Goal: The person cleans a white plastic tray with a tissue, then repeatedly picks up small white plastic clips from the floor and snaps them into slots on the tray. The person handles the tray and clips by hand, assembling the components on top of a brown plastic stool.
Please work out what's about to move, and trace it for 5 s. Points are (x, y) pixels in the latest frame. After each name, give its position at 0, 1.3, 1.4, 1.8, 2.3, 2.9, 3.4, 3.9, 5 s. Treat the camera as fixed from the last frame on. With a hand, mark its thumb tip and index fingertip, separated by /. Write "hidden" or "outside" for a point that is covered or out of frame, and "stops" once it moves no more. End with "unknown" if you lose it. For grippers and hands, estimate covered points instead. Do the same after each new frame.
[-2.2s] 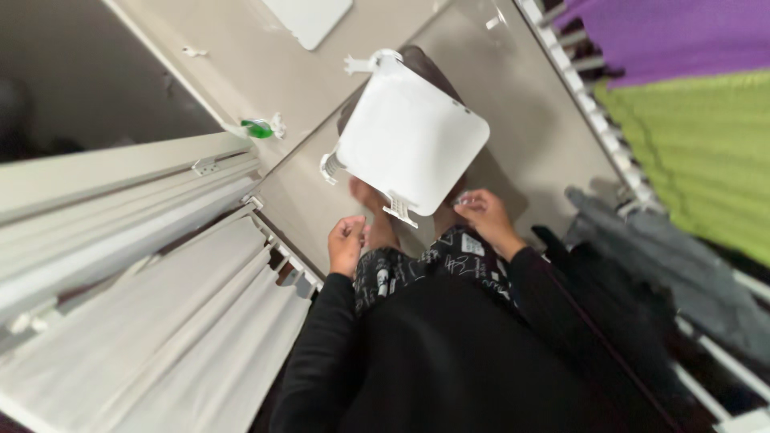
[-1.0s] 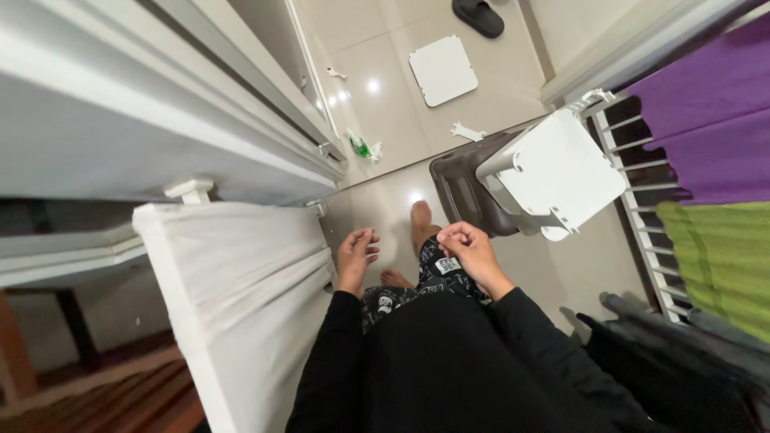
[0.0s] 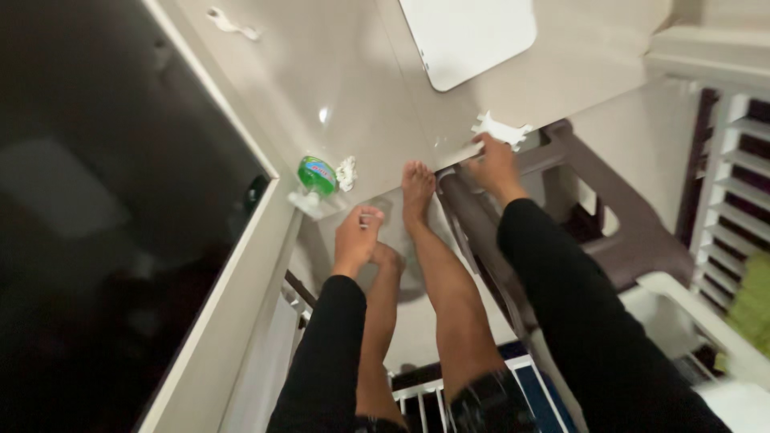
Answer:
white plastic clip with notched ends: (502, 131) (283, 211) (285, 248) (367, 344) outside outside outside outside (662, 362)
left hand: (381, 215)/(376, 214) (230, 387)/(254, 334) outside/(225, 365) outside outside outside outside outside outside
right hand: (466, 162)/(475, 141) (329, 302)/(323, 299) (334, 377)/(326, 360) outside outside outside outside outside outside

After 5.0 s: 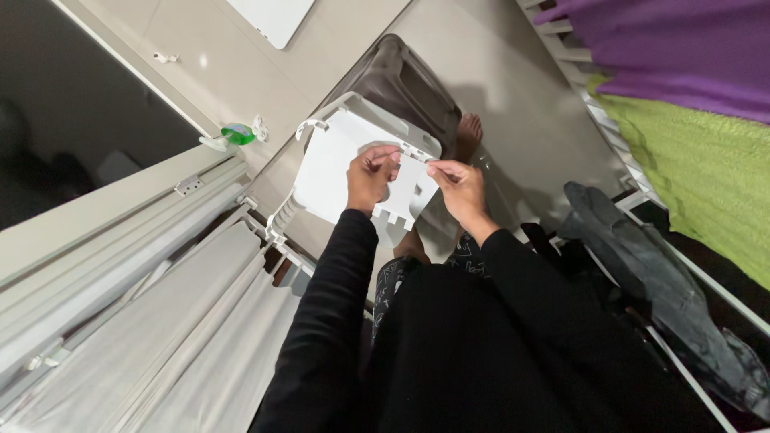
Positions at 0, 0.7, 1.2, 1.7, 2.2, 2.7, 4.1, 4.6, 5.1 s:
white plastic clip with notched ends: (405, 186) (416, 167) (418, 171) (418, 175) (407, 179) (378, 194) (386, 235) (347, 295) (347, 295)
white plastic tiered tray rack: (355, 174) (355, 174) (355, 174) (355, 174) (350, 194) (338, 211) (364, 207) stops
left hand: (398, 156)/(397, 149) (400, 145)/(392, 142) (407, 148)/(400, 144) (408, 153)/(398, 151) (279, 222)/(275, 218) (346, 276)/(329, 267) (304, 307)/(308, 306) (222, 413)/(226, 411) (191, 385)/(194, 380)
right hand: (429, 170)/(427, 164) (434, 164)/(442, 164) (435, 171)/(435, 173) (435, 176)/(436, 179) (427, 172)/(429, 167) (372, 204)/(365, 182) (364, 244)/(373, 241) (262, 378)/(268, 373) (227, 327)/(233, 325)

